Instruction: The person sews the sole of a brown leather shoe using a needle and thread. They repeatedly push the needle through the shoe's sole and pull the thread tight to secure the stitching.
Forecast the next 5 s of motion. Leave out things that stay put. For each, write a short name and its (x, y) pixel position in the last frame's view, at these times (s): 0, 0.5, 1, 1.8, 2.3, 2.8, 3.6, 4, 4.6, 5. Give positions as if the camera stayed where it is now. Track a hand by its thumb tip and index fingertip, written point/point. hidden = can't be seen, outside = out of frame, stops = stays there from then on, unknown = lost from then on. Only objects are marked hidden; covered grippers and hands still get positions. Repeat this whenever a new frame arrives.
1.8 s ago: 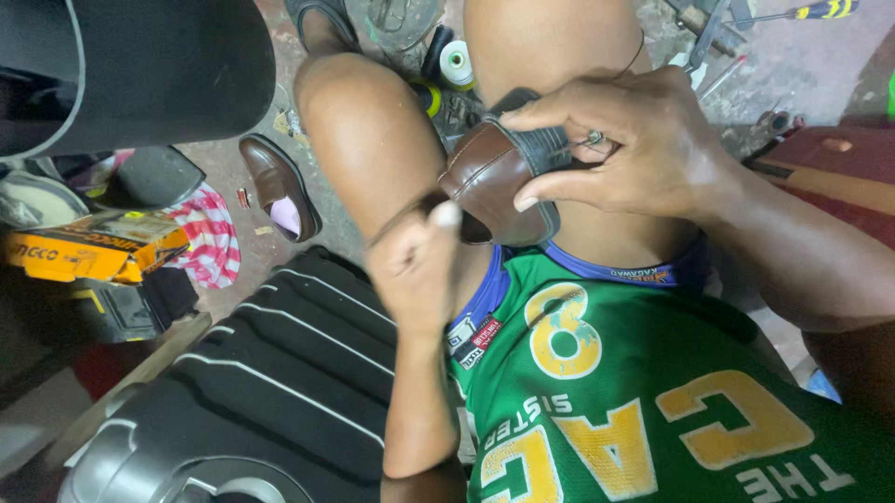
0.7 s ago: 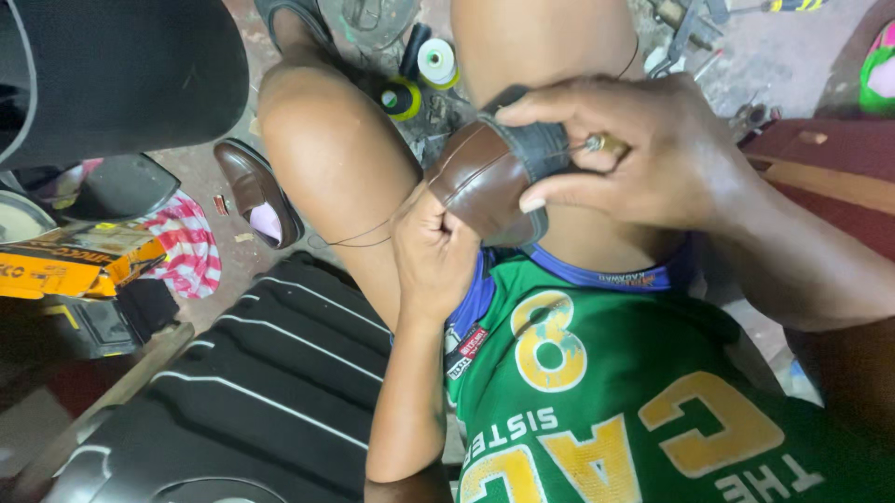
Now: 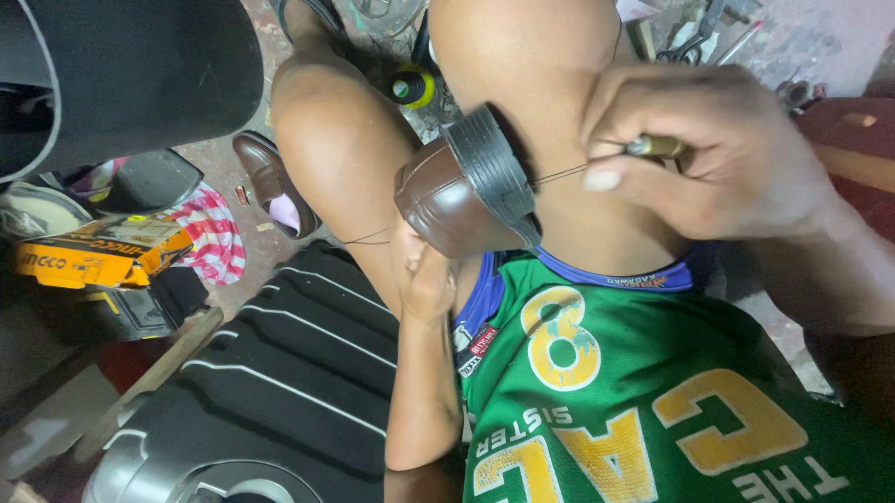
brown leather shoe: (466, 186) (482, 186) (453, 177) (448, 168) (452, 161) (469, 154) (468, 160) (474, 164) (500, 151) (540, 133)
wooden-handled stitching awl: (646, 147) (565, 157) (664, 3) (504, 175) (511, 167) (541, 156) (533, 169) (541, 156) (656, 95) (715, 75)
black thread: (562, 173) (560, 59) (589, 164) (515, 57) (515, 57) (515, 57) (515, 57) (366, 202) (309, 276) (270, 285)
left hand: (444, 213)/(438, 165) (478, 206)/(481, 173) (406, 170)/(428, 140) (417, 167)/(434, 136) (431, 170)/(440, 139) (473, 182)/(463, 159) (499, 204)/(466, 161) (410, 238)/(400, 234) (443, 240)/(428, 216) (401, 263)/(405, 249)
right hand: (578, 183)/(606, 162) (509, 164)/(535, 167) (666, 46)/(641, 42) (548, 178)/(486, 163) (561, 175)/(506, 152) (625, 171)/(560, 150) (588, 189)/(567, 174) (556, 160)/(571, 128) (616, 115)/(628, 112) (661, 93)/(672, 93)

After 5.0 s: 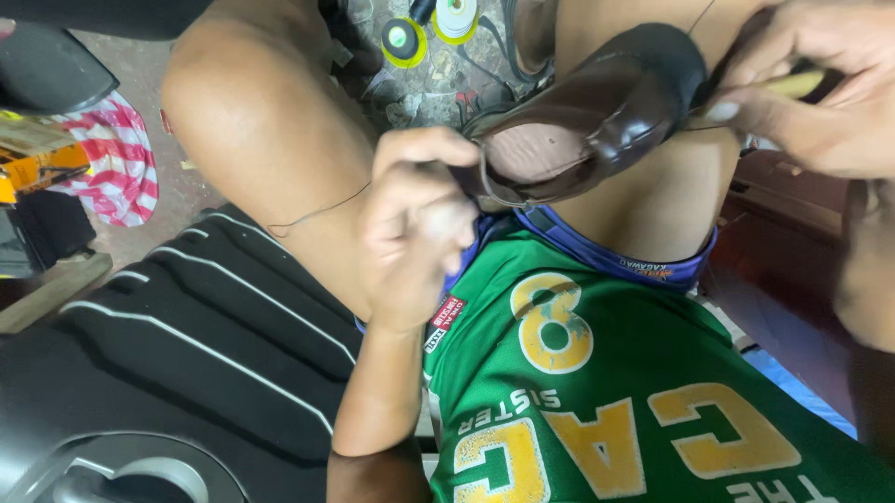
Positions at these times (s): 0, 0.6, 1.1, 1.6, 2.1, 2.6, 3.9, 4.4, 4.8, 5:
brown leather shoe: (580, 119) (518, 134) (509, 133) (516, 137) (508, 132) (545, 120) (545, 120) (545, 120) (538, 133) (540, 135)
wooden-handled stitching awl: (776, 88) (611, 133) (604, 130) (613, 131) (714, 81) (709, 126) hidden (646, 169) (627, 141) (649, 129)
black thread: (329, 210) (620, 37) (606, 41) (609, 29) (640, 125) (665, 131) (645, 137) (636, 155) (667, 45) (678, 35)
left hand: (462, 215)/(461, 203) (497, 167)/(505, 172) (512, 165)/(505, 180) (515, 169)/(514, 185) (493, 160)/(500, 169) (624, 181)/(623, 147) (600, 226)/(507, 90) (508, 184)/(492, 133) (518, 162)/(524, 148) (522, 174)/(491, 195)
right hand: (719, 98)/(731, 99) (637, 150)/(643, 128) (634, 134)/(629, 118) (610, 155)/(646, 105) (652, 142)/(719, 74) (664, 172)/(750, 127) (607, 152)/(598, 112) (640, 167)/(617, 134) (573, 178)/(571, 77) (583, 179)/(580, 89)

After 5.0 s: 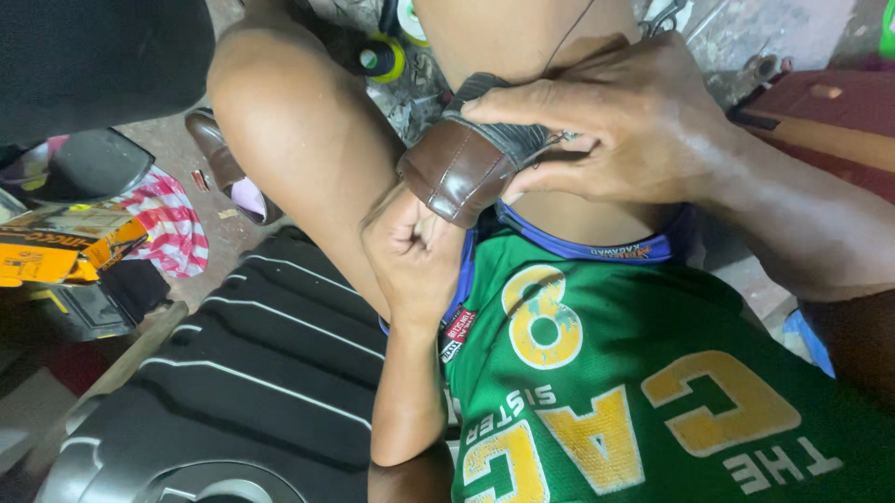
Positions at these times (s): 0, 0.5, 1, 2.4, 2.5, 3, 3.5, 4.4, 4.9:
brown leather shoe: (466, 156) (495, 140) (530, 122) (453, 159) (453, 159) (445, 131) (421, 156) (409, 131) (425, 124)
wooden-handled stitching awl: (569, 136) (622, 115) (668, 87) (559, 157) (549, 165) (636, 112) (656, 58) (476, 153) (514, 133)
black thread: (564, 42) (366, 220) (632, 101) (556, 38) (552, 41) (557, 143) (574, 152) (529, 39) (529, 39)
left hand: (465, 193)/(437, 220) (290, 246)/(298, 250) (517, 171)/(515, 145) (460, 211)/(463, 170) (464, 206)/(466, 170) (421, 171)/(427, 140) (371, 136)/(405, 106) (381, 150)/(404, 114) (435, 153)/(433, 131)
right hand: (518, 193)/(483, 111) (552, 173)/(536, 80) (597, 160)/(585, 46) (505, 178)/(534, 169) (491, 180)/(523, 171) (616, 63)/(623, 75) (676, 79)/(671, 52) (525, 154)/(468, 135) (572, 163)/(522, 126)

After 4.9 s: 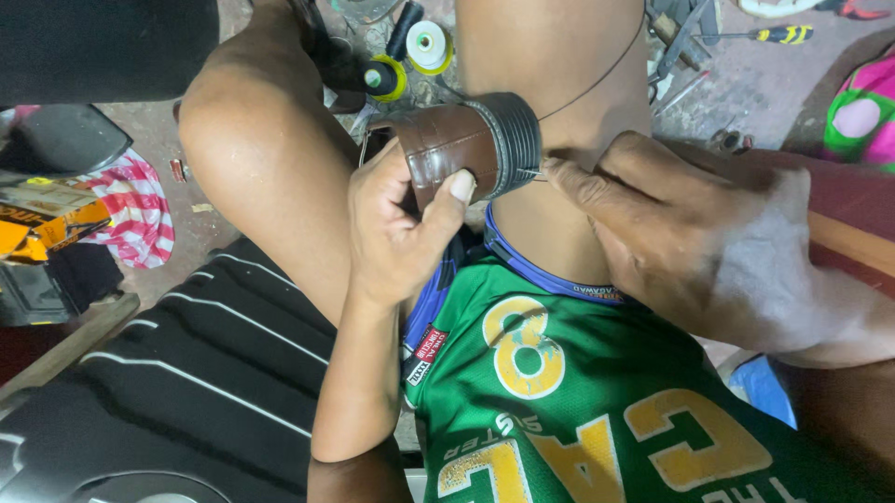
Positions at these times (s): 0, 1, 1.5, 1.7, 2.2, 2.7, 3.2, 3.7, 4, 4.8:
brown leather shoe: (457, 151) (455, 159) (440, 155) (451, 154) (486, 144) (497, 145) (493, 159) (483, 157) stops
wooden-handled stitching awl: (547, 172) (540, 186) (552, 176) (601, 165) (671, 145) (641, 147) (570, 179) (553, 179) (552, 178) (574, 169)
black thread: (594, 84) (594, 84) (594, 84) (584, 69) (602, 75) (615, 80) (625, 84) (591, 95) (589, 93) (612, 87)
left hand: (463, 179)/(463, 158) (501, 220)/(472, 166) (495, 215)/(465, 176) (362, 224)/(363, 222) (459, 212)/(457, 171) (352, 227)/(382, 231) (473, 194)/(473, 199) (477, 211)/(475, 209) (479, 206)/(482, 207) (476, 202)/(481, 196)
right hand: (596, 207)/(557, 167) (586, 185)/(567, 183) (532, 179)/(530, 156) (561, 182)/(568, 158) (626, 149)/(628, 139) (620, 172)/(623, 136) (587, 192)/(585, 166) (568, 192)/(572, 169) (604, 187)/(590, 161) (569, 185)/(624, 146)

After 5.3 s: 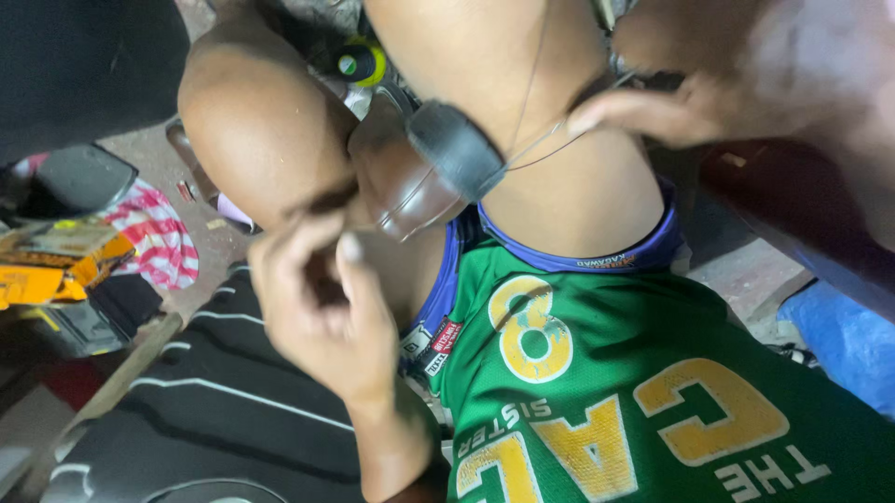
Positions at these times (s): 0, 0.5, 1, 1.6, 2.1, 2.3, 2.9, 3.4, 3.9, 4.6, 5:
brown leather shoe: (424, 165) (424, 165) (424, 165) (424, 165) (424, 165) (424, 165) (454, 135) (500, 123) (493, 133) (432, 155) (435, 161)
wooden-handled stitching awl: (622, 80) (603, 117) (641, 166) (614, 176) (590, 185) (580, 188) (563, 140) (654, 102) (645, 107) (594, 135) (610, 150)
black thread: (543, 147) (531, 161) (530, 206) (531, 162) (506, 172) (524, 199) (605, 51) (379, 175) (611, 118) (548, 158) (535, 165)
left hand: (405, 240)/(393, 223) (518, 192)/(503, 188) (457, 242)/(435, 166) (542, 238)/(383, 155) (527, 244)/(374, 141) (367, 244)/(337, 224) (426, 194)/(387, 253) (263, 182)/(256, 240) (496, 173)/(490, 169) (428, 182)/(427, 177) (406, 230)/(421, 172)
right hand: (613, 136)/(657, 62) (574, 165)/(631, 104) (597, 214)/(585, 197) (528, 198)/(518, 167) (564, 203)/(548, 169) (559, 219)/(525, 163) (520, 178)/(490, 112) (575, 165)/(570, 73) (575, 177)/(546, 87) (533, 208)/(497, 81) (562, 188)/(569, 165)

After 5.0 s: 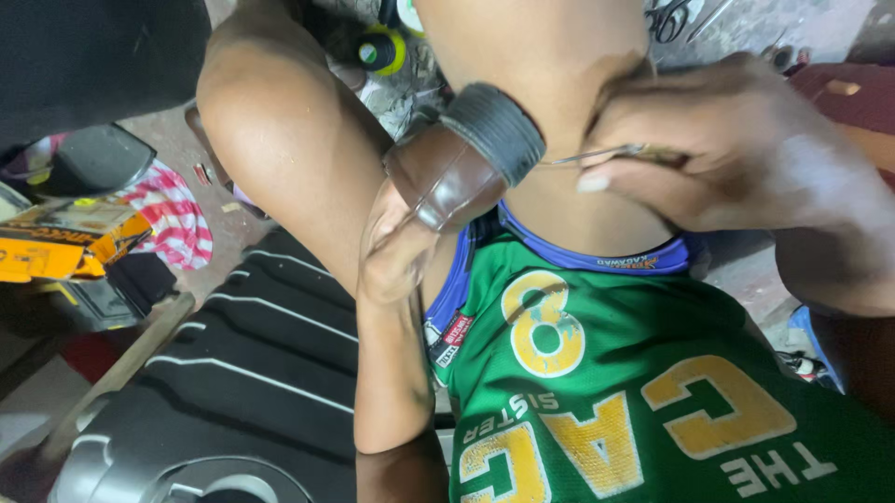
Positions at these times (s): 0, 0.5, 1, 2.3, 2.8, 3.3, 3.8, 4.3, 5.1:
brown leather shoe: (459, 156) (441, 168) (435, 153) (401, 140) (400, 132) (392, 122) (395, 117) (400, 138) (486, 107)
wooden-handled stitching awl: (636, 151) (533, 177) (651, 107) (491, 167) (513, 150) (515, 147) (502, 152) (569, 118) (696, 55)
black thread: (559, 163) (614, 71) (563, 163) (617, 72) (617, 72) (617, 72) hidden hidden (610, 153)
left hand: (425, 224)/(442, 166) (456, 200)/(459, 177) (421, 194)/(429, 136) (386, 171)/(406, 122) (430, 169)/(433, 143) (487, 186)/(436, 133) (486, 188)/(427, 133) (480, 177)/(423, 127) (475, 161)/(474, 124)
right hand: (585, 187)/(593, 164) (478, 191)/(506, 180) (630, 47)/(594, 73) (539, 171)/(497, 154) (579, 179)/(530, 139) (561, 143)/(529, 124) (524, 151)/(543, 131) (488, 162)/(505, 137) (622, 97)/(647, 79)

